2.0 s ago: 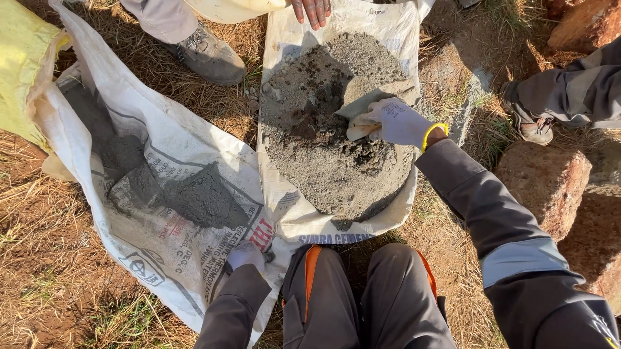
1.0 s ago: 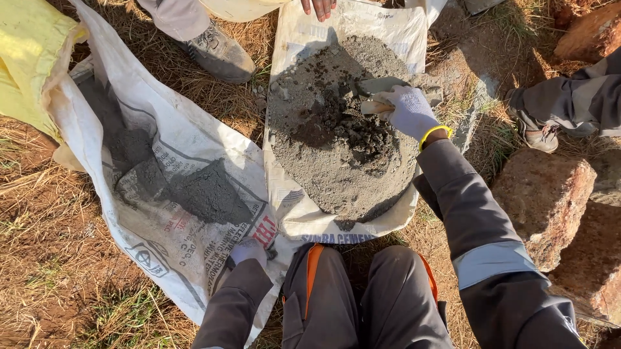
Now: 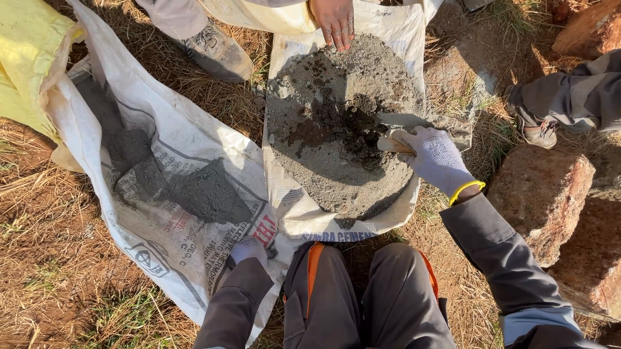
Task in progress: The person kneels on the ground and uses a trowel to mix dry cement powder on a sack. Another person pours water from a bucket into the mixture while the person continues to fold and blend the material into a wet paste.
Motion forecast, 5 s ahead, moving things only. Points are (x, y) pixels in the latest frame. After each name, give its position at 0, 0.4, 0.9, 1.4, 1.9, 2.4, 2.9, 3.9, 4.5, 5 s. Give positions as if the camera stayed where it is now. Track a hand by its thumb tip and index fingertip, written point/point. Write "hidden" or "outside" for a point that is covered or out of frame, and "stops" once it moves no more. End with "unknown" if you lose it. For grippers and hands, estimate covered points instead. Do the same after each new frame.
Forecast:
steel trowel with wooden handle: (412, 131) (387, 131) (388, 132) (393, 129) (375, 118) (375, 122) (389, 119) (386, 94) (377, 92) (371, 90)
right hand: (399, 156)/(402, 136) (376, 158)/(379, 143) (376, 158)/(381, 147) (382, 151)/(380, 130) (367, 141)/(364, 125) (365, 145)/(364, 125) (381, 138)/(392, 116) (373, 118)/(376, 111) (375, 123)/(371, 114) (364, 119)/(364, 112)

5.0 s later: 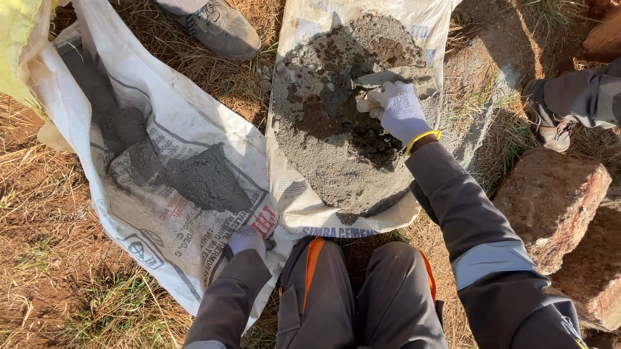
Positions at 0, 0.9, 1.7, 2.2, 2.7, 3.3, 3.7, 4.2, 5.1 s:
steel trowel with wooden handle: (386, 85) (388, 94) (408, 89) (392, 109) (403, 119) (415, 123) (402, 96) (390, 113) (394, 108)
right hand: (376, 116)/(376, 108) (385, 146)/(383, 134) (389, 101)/(387, 103) (377, 132)/(375, 116) (386, 129)/(388, 128) (381, 137)/(391, 135) (383, 121)/(387, 111) (386, 138)/(380, 130) (382, 146)/(381, 135)

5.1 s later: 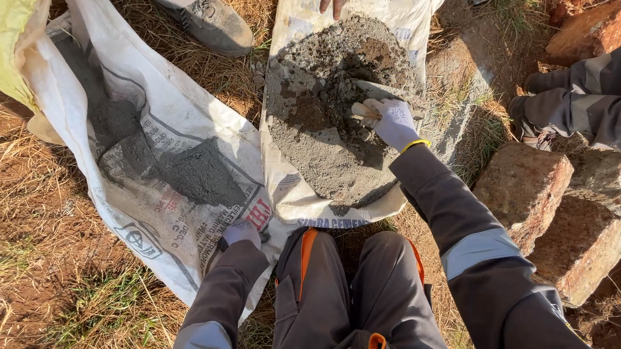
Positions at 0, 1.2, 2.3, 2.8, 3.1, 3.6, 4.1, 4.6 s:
steel trowel with wooden handle: (380, 100) (380, 135) (416, 112) stops
right hand: (370, 136)/(368, 126) (370, 157)/(366, 140) (401, 104)/(406, 110) (421, 102)/(422, 107) (420, 115)/(410, 119) (398, 113)/(395, 121) (404, 118)/(401, 126) (398, 113)/(401, 123)

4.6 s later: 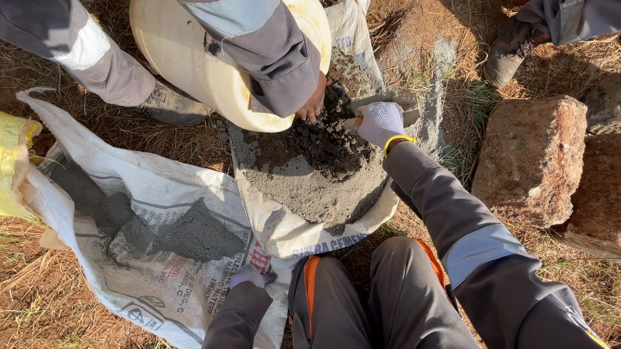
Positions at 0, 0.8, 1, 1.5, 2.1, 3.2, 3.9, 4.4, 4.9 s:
steel trowel with wooden handle: (378, 110) (374, 111) (388, 109) (364, 112) (347, 102) (326, 91) (342, 60) (357, 83) (379, 131)
left hand: (279, 275)/(258, 279) (271, 278)/(259, 281) (267, 278)/(257, 278) (267, 279)/(258, 280) (272, 277)/(261, 282) (280, 277)/(263, 284) (269, 280)/(261, 282) stops
right hand: (356, 119)/(365, 127) (365, 129)/(362, 116) (381, 131)/(379, 105) (359, 132)/(354, 116) (343, 116)/(348, 93) (334, 110)/(330, 98) (338, 79)/(343, 57) (357, 98)/(358, 78) (377, 150)/(376, 137)

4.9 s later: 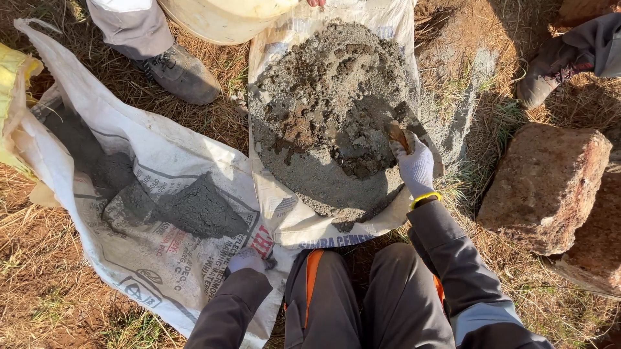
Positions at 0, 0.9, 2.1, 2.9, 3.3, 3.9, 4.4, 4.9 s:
steel trowel with wooden handle: (406, 134) (373, 105) (375, 102) (416, 135) (409, 132) (381, 236) (383, 171) (345, 197)
white Simba Cement sack with mortar mix: (334, 120) (334, 120) (334, 120) (334, 120) (334, 120) (334, 120) (338, 135) (337, 130)
left hand: (267, 267)/(256, 265) (262, 262)/(253, 260) (268, 264)/(259, 263) (268, 267)/(258, 265) (270, 265)/(264, 265) (255, 250)/(251, 251) (286, 207)/(277, 206) (292, 209)/(286, 205)
right hand: (400, 152)/(400, 139) (366, 126)/(364, 110) (376, 124)/(378, 104) (400, 162)/(403, 140) (387, 155)/(392, 135) (383, 222)/(387, 219) (375, 162)/(376, 162) (350, 188)/(354, 189)

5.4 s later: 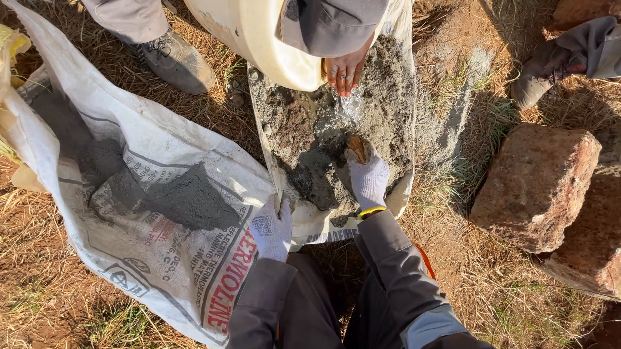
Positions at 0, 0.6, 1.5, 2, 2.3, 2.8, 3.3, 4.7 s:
steel trowel with wooden handle: (356, 155) (363, 119) (357, 89) (386, 87) (379, 142) (354, 162) (352, 199) (386, 116)
left hand: (288, 199)/(277, 195) (290, 195)/(283, 196) (287, 196)/(280, 198) (287, 194)/(277, 194) (286, 198)/(277, 198) (289, 197)/(280, 195) (286, 197)/(277, 194) (265, 168)/(256, 170)
right hand: (351, 153)/(360, 143) (356, 142)/(352, 126) (351, 119)/(351, 102) (382, 103)/(386, 90) (380, 153)/(383, 128) (354, 168)/(366, 157) (371, 185)/(367, 188) (401, 109)/(397, 103)

